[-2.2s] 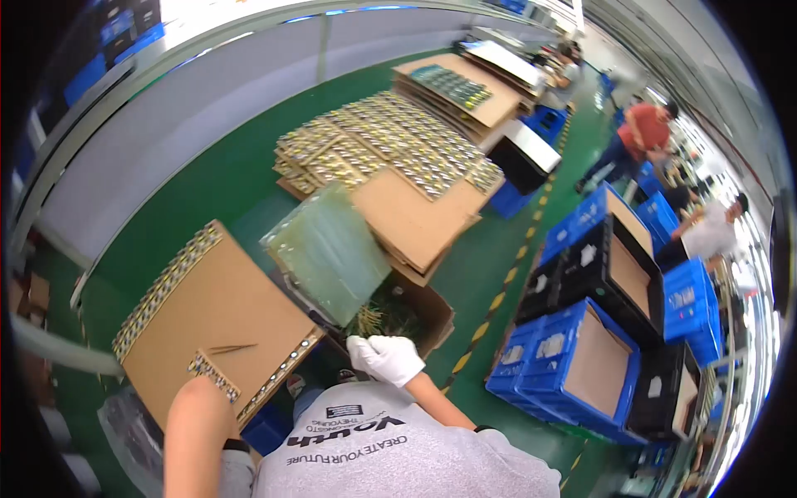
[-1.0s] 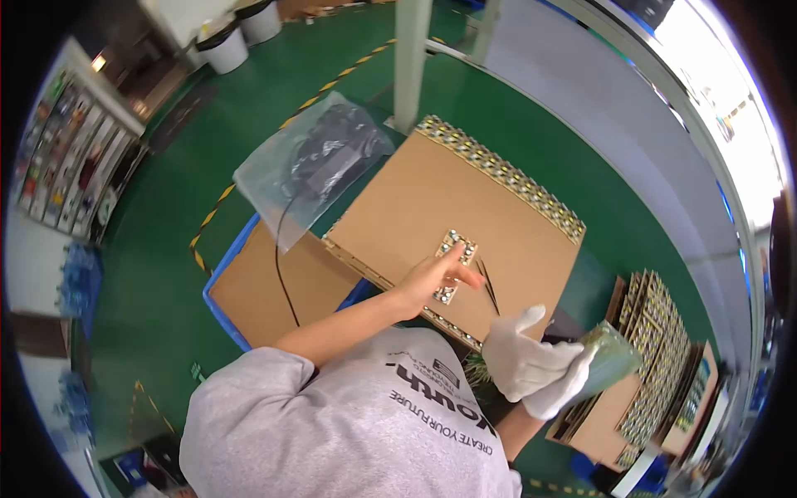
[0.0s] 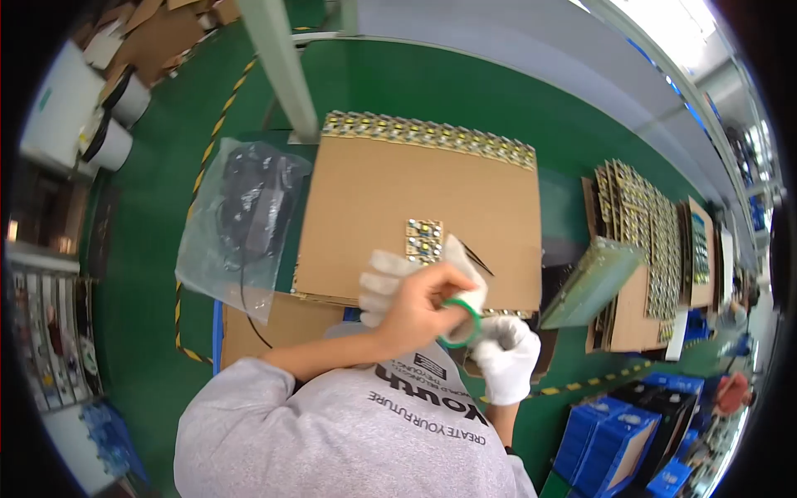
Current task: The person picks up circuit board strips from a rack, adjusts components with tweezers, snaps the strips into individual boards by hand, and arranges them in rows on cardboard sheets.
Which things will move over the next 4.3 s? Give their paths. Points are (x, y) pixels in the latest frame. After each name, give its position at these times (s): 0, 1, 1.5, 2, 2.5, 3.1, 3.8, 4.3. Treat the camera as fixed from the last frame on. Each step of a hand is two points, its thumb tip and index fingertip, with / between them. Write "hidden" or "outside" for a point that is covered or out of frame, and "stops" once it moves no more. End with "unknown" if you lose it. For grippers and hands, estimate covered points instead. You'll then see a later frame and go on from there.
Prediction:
circuit board strip: (425, 247) (425, 247) (425, 247) (425, 247) (425, 247) (435, 288) (585, 311) (601, 301)
left hand: (465, 307)/(471, 291) (360, 235)/(361, 247) (320, 160)/(333, 149) (365, 177)/(396, 168) (381, 201)/(388, 203) (467, 276)/(457, 235) (579, 294)/(571, 276) (512, 253)/(501, 234)
right hand: (493, 316)/(487, 324) (381, 268)/(396, 286) (340, 265)/(345, 286) (348, 311)/(367, 317) (436, 276)/(446, 274) (440, 303)/(448, 293) (602, 318)/(594, 311) (610, 299)/(605, 305)

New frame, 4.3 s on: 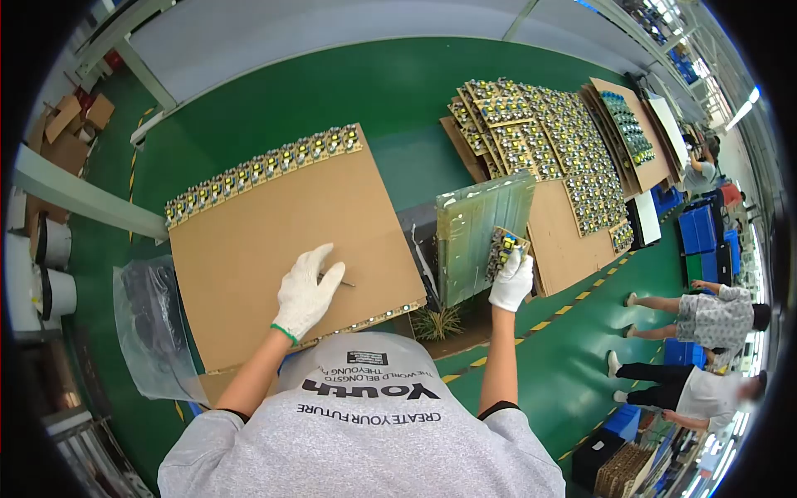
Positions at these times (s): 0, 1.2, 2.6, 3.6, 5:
metal tweezers: (336, 279) (336, 279) (375, 298) (404, 298) (385, 304)
circuit board strip: (506, 253) (332, 300) (305, 329) (293, 315) (278, 314)
left hand: (339, 268)/(327, 250) (298, 253)/(352, 247) (286, 271)/(311, 279) (265, 258)/(324, 271) (238, 244)/(317, 257)
right hand: (513, 248)/(513, 254) (363, 281)/(359, 277) (371, 310)/(372, 291) (380, 309)/(385, 294) (356, 323)/(359, 305)

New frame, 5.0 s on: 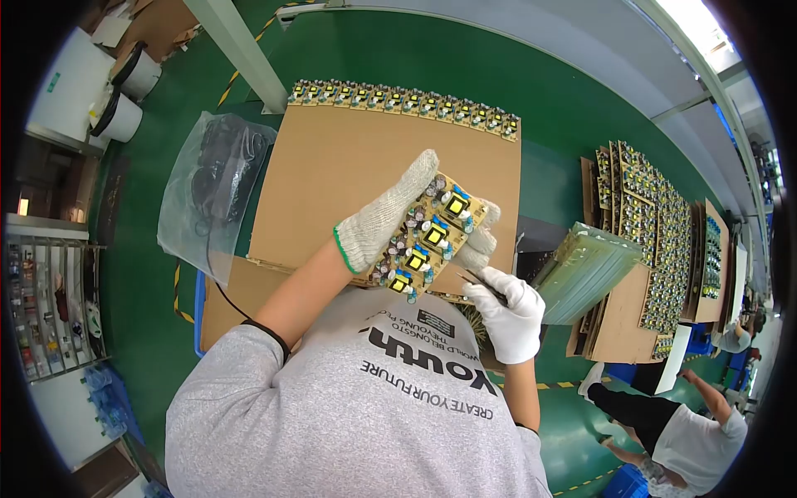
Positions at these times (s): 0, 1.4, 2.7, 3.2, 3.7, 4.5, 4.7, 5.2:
metal tweezers: (487, 288) (460, 297) (459, 243) (470, 254) stops
circuit board strip: (427, 239) (438, 241) (353, 220) (367, 269) (298, 195) (272, 201) (268, 199) (286, 174)
small single circuit board: hidden hidden hidden hidden (361, 188) (301, 136) (298, 121) (298, 122)
left hand: (428, 148)/(484, 209) (449, 151)/(495, 207) (335, 152)/(392, 180) (390, 226)/(404, 212) (270, 173)/(306, 167) (250, 185)/(282, 179) (249, 183)/(280, 176) (260, 159)/(279, 154)
right hand: (469, 290)/(484, 275) (447, 306)/(460, 288) (452, 239)/(467, 226) (379, 219)/(390, 226) (351, 151)/(345, 173) (282, 154)/(291, 119) (276, 135)/(293, 106) (294, 142)/(298, 155)

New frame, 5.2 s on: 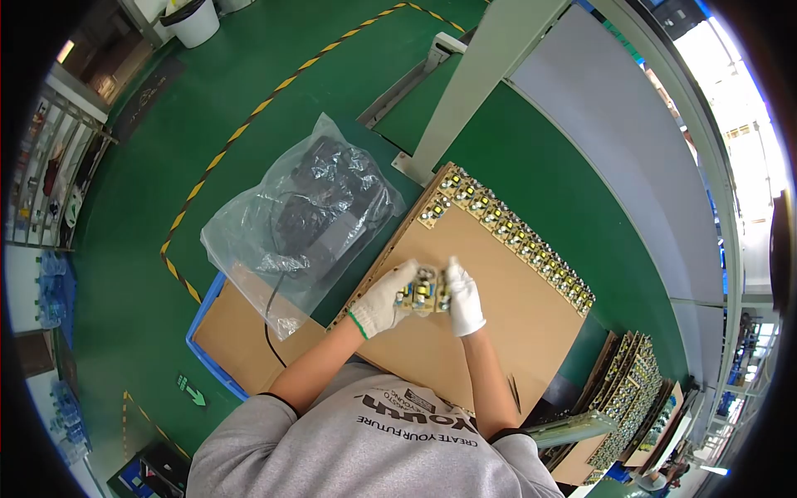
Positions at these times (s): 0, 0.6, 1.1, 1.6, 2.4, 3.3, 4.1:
circuit board strip: (423, 291) (408, 285) (426, 284) (424, 273) (432, 276) (481, 245) (481, 246)
small single circuit board: hidden (453, 244) (451, 222) stops
small single circuit board: hidden hidden hidden (470, 277) (466, 233) stops
left hand: (402, 258)/(425, 265) (400, 258)/(424, 267) (406, 243)/(434, 261) (420, 237)/(443, 247) (430, 241)/(448, 248) (449, 232)/(434, 203) (452, 232)/(432, 202)
right hand: (446, 262)/(437, 269) (433, 261)/(466, 226) (448, 250)/(456, 249) (461, 274)/(491, 258) (455, 254)/(488, 227) (462, 257)/(494, 228) (539, 385)/(545, 364)

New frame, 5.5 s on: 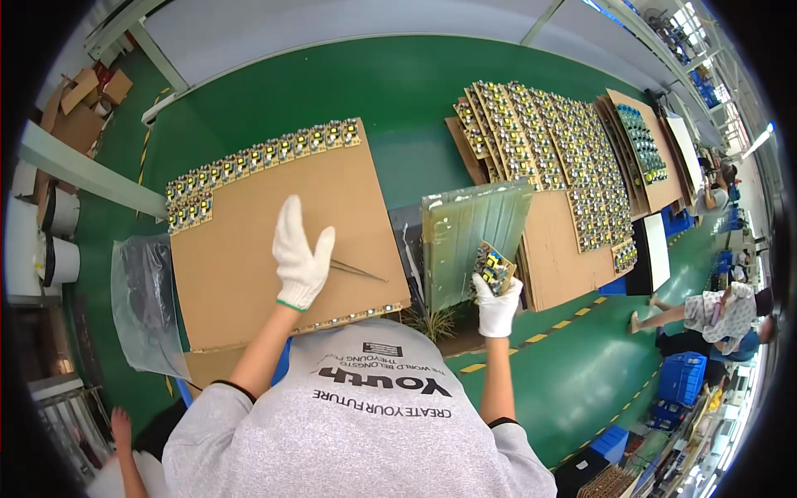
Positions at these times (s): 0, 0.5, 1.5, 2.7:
circuit board strip: (494, 268) (499, 253) (453, 292) (495, 252)
left hand: (326, 231)/(290, 201) (341, 240)/(308, 207) (446, 306)/(460, 264) (396, 240)/(376, 193)
right hand: (483, 274)/(507, 271) (489, 251)/(509, 252) (481, 296)/(513, 285) (510, 245)/(500, 253)

